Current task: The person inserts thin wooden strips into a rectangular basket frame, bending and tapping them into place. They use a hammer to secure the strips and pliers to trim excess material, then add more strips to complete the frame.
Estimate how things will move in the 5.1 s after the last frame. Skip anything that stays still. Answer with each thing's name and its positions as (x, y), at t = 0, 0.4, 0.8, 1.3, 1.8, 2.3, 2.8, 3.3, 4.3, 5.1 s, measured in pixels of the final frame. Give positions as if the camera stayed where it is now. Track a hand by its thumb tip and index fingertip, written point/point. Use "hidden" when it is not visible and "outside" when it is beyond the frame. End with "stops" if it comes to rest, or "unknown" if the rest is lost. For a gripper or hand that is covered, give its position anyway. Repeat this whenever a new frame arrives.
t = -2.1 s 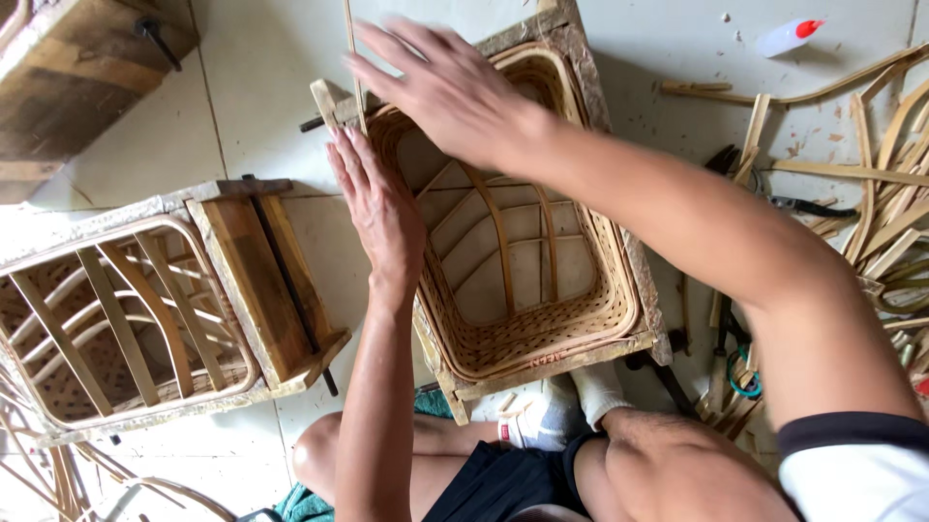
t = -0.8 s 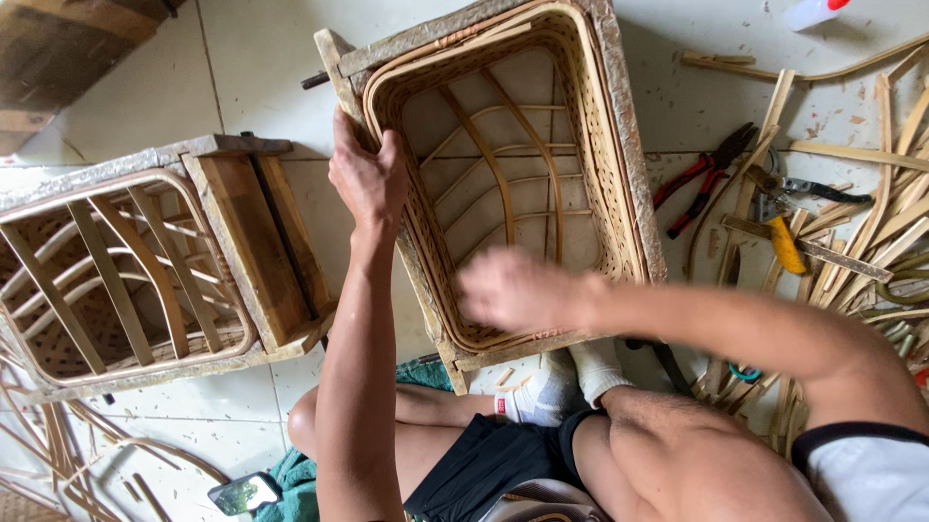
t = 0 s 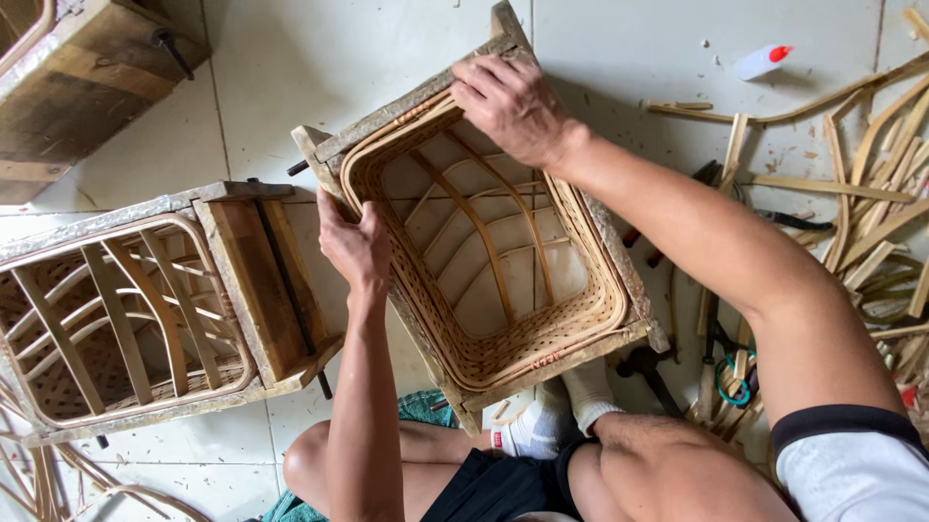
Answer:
woven basket in wooden mold: (482, 239) (479, 237) (478, 238) (483, 246) (454, 243) (469, 239) (473, 231) (470, 232) stops
thin bamboo rim strip: (353, 167) (351, 171) (420, 126) (421, 122) (404, 115) (426, 102) (435, 109) (435, 106) (433, 101) (453, 88)
yellow and black pruning shears: (784, 220) (784, 220) (784, 220) (784, 220) (784, 220) (761, 242) (876, 255) (526, 200) (449, 176) (455, 175)
left hand: (362, 206)/(331, 178) (362, 212)/(319, 178) (390, 139)/(406, 117) (399, 131)/(399, 138) (365, 155)/(369, 157) (382, 134)/(386, 149) (400, 122)/(400, 122) (404, 128)/(403, 122) (386, 148)/(403, 118) (393, 129)/(404, 114)
right hand: (462, 94)/(454, 78) (464, 79)/(476, 99) (458, 79)/(473, 103) (451, 99)/(448, 86) (780, 221)/(781, 212) (730, 267)/(767, 204) (864, 276)/(849, 276) (516, 241)/(509, 222) (453, 217)/(448, 189) (449, 211)/(453, 201)

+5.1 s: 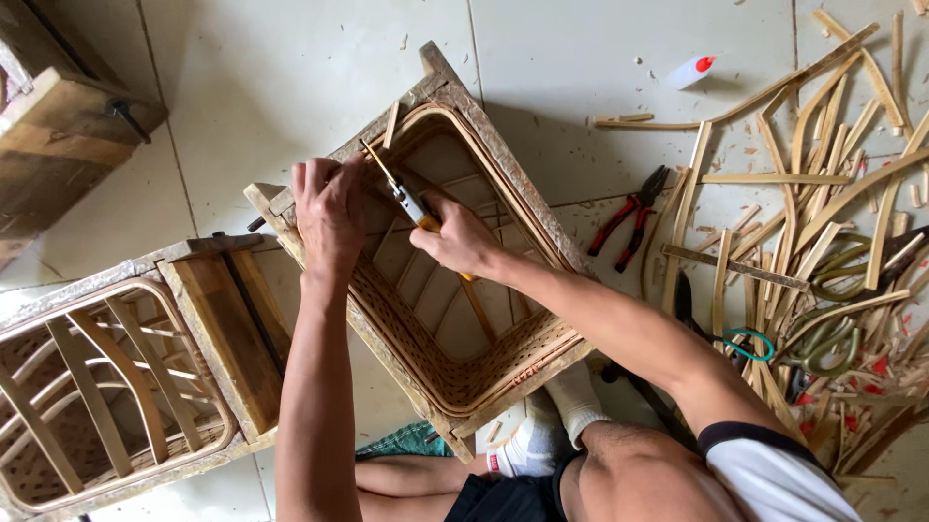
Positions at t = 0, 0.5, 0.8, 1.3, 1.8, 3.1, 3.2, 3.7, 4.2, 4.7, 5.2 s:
thin bamboo rim strip: (406, 123) (406, 123) (405, 124) (398, 132) (406, 129) (411, 139) (411, 137) (413, 135) (413, 136) (409, 127) (393, 150)
yellow and black pruning shears: (412, 206) (747, 222) (725, 232) stops
short bamboo offcut: (392, 123) (392, 123) (392, 123) (418, 48) hidden hidden hidden hidden hidden hidden hidden
left hand: (353, 168)/(362, 152) (372, 158)/(371, 151) (373, 162)/(373, 150) (373, 165)/(377, 150) (377, 167)/(376, 150) (384, 186)/(382, 179) (383, 186)/(381, 176) (392, 178)/(386, 176) (392, 178)/(386, 178) (394, 167)/(388, 160) (379, 195)/(374, 190)
right hand: (416, 239)/(419, 229) (722, 241)/(775, 204) (690, 209)/(727, 159) (411, 71)/(399, 72) (380, 143)/(400, 151) (389, 159)/(398, 161) (391, 159)/(399, 160) (394, 172)/(414, 175) (449, 120)/(447, 110) (551, 275)/(571, 221) (604, 324)/(599, 323)

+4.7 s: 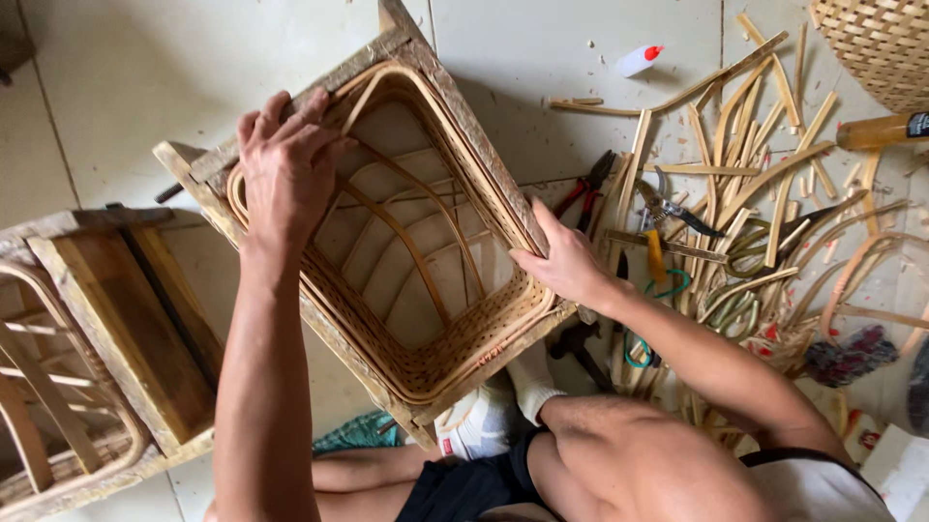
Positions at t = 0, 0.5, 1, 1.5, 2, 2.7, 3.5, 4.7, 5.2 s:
woven basket in wooden mold: (392, 232) (387, 243) (389, 244) (377, 252) (388, 235) (388, 244) (385, 244) (388, 245) (396, 256)
thin bamboo rim strip: (366, 90) (349, 115) (350, 119) (331, 120) (338, 120) (349, 120) (353, 114) (345, 114) (346, 116)
ball-peen hammer: (584, 360) (584, 360) (584, 360) (577, 361) (637, 357) (580, 377) (634, 290) (468, 356) (435, 94)
left hand: (349, 134)/(342, 126) (330, 165)/(323, 159) (317, 170)/(315, 163) (310, 187)/(304, 170) (317, 161)/(316, 156) (325, 163)/(324, 161) (333, 160)/(331, 160) (321, 155)/(319, 156) (327, 156)/(323, 150)
right hand: (510, 254)/(528, 201) (562, 301)/(557, 301) (546, 306)/(551, 306) (575, 385)/(584, 356) (631, 375)/(628, 355) (590, 387)/(571, 357) (574, 307)/(562, 268) (485, 369)/(467, 337) (434, 104)/(415, 79)

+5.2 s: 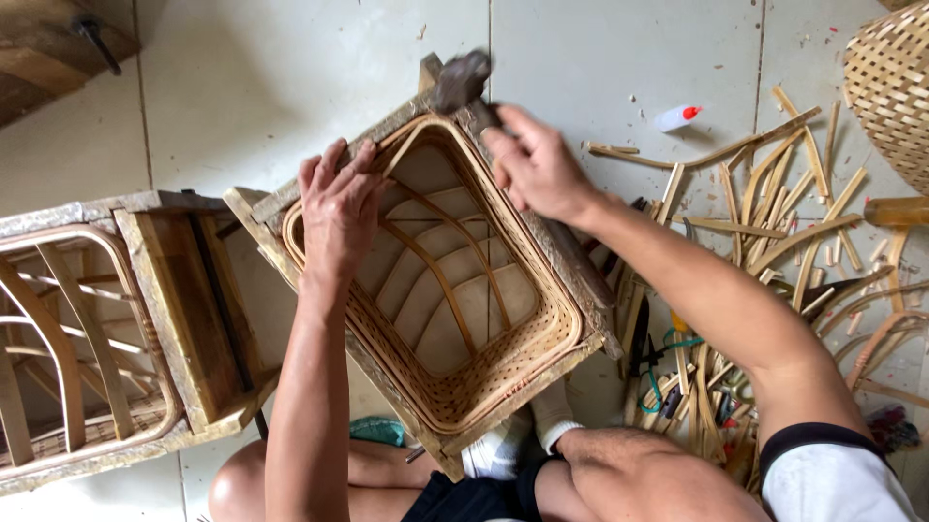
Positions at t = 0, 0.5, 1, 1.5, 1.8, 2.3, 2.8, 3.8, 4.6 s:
woven basket in wooden mold: (433, 276) (433, 268) (435, 258) (445, 256) (438, 262) (432, 272) (431, 287) stops
thin bamboo rim strip: (406, 142) (405, 142) (411, 131) (424, 123) (418, 126) (408, 142) (391, 160) (379, 169) (380, 163)
ball-peen hammer: (496, 133) (557, 124) (547, 115) (335, 220) (449, 103) (556, 157) (563, 196) stops
left hand: (383, 176)/(380, 170) (384, 179)/(380, 168) (389, 170)/(387, 166) (399, 170)/(398, 156) (390, 176)/(393, 168) (384, 180)/(382, 167) (369, 202)/(365, 193) (356, 207)/(353, 203) (351, 199)/(331, 176)
right hand: (492, 141)/(476, 116) (539, 113)/(539, 100) (537, 105)/(526, 85) (310, 219)/(282, 177) (440, 100)/(421, 51) (550, 161)/(554, 129) (495, 241)/(491, 231) (338, 346)/(341, 343) (481, 218)/(452, 217)

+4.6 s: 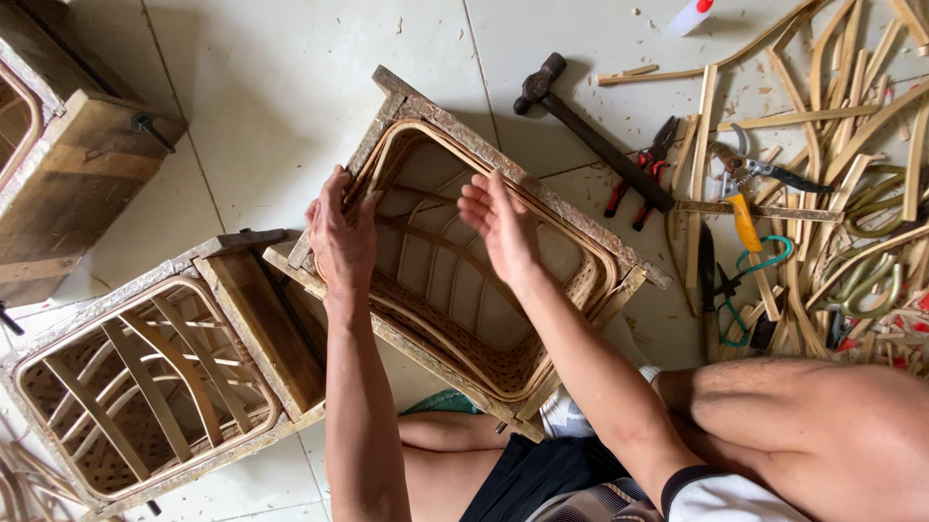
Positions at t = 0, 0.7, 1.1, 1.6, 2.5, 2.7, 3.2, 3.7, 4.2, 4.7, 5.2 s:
woven basket in wooden mold: (462, 261) (464, 263) (445, 264) (434, 268) (452, 270) (449, 267) (452, 261) (451, 258) (460, 257) (456, 257) (450, 257)
thin bamboo rim strip: (385, 152) (385, 122) (432, 163) (441, 138) (418, 115) (408, 117) (400, 104) (386, 112) (350, 89) (363, 95) (384, 126)
long curved bamboo strip: (726, 61) (726, 61) (726, 61) (783, 43) (696, 165) (687, 186) (507, 179) (510, 187) (488, 199) (494, 205) (485, 185)
left hand: (371, 193)/(348, 177) (364, 192)/(354, 176) (357, 195)/(330, 180) (346, 204)/(321, 183) (359, 194)/(330, 177) (359, 191)/(334, 175) (359, 191)/(351, 170) (362, 186)/(348, 173) (366, 186)/(352, 157) (355, 193)/(373, 159) (368, 222)/(327, 178)
right hand: (492, 177)/(469, 184) (499, 191)/(471, 192) (426, 203)/(410, 189) (649, 75)/(666, 72) (577, 121)/(573, 114) (564, 123)/(549, 108) (411, 132)/(393, 104) (424, 145)/(411, 120) (403, 188)/(383, 168) (399, 192)/(382, 174) (496, 237)/(486, 192)

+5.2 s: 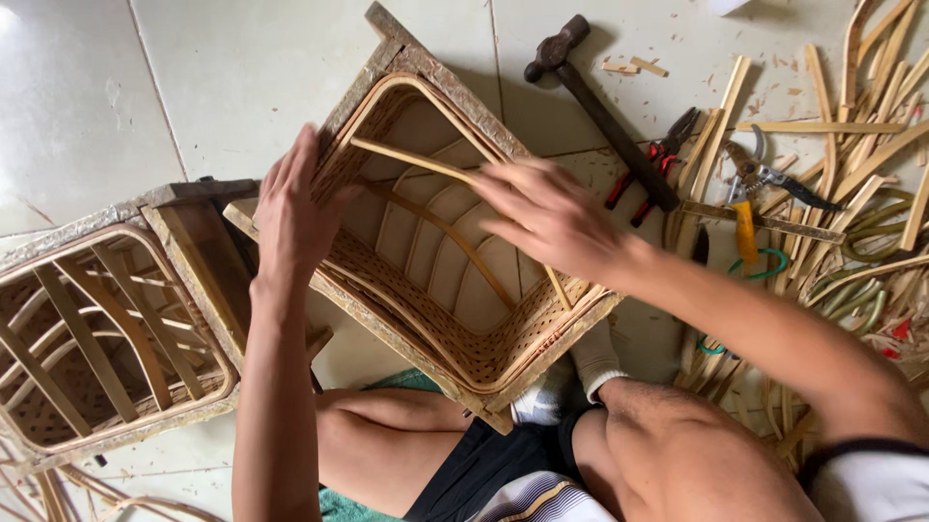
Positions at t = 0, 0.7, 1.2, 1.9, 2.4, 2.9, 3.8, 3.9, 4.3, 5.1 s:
woven basket in wooden mold: (436, 232) (453, 222) (417, 224) (430, 218) (416, 226) (410, 225) (357, 229) (350, 236) (358, 230) (379, 260)
thin bamboo rim strip: (366, 109) (258, 149) (258, 149) (180, 133) (177, 175) (166, 168) (208, 284) stops
ball-peen hammer: (598, 113) (598, 113) (598, 113) (541, 1) (237, 122) (211, 213) (564, 203) (563, 188) (667, 216) (651, 305)
long curved bamboo strip: (486, 186) (263, 249) stops
left hand: (349, 189)/(305, 133) (171, 380)/(169, 398) (60, 365)/(6, 404) (291, 220)/(270, 226) (294, 229)/(264, 231) (298, 219)/(212, 195) (287, 311)/(226, 318) (295, 305)/(230, 314) (452, 326)/(419, 282) (476, 348)/(448, 311)
right hand: (488, 225)/(484, 176) (644, 281)/(644, 225) (628, 158)/(596, 124) outside (294, 134)/(287, 113) (278, 212)/(258, 184) (546, 181)/(543, 160) (545, 171)/(539, 149) (636, 198)/(640, 175) (627, 194)/(678, 151)

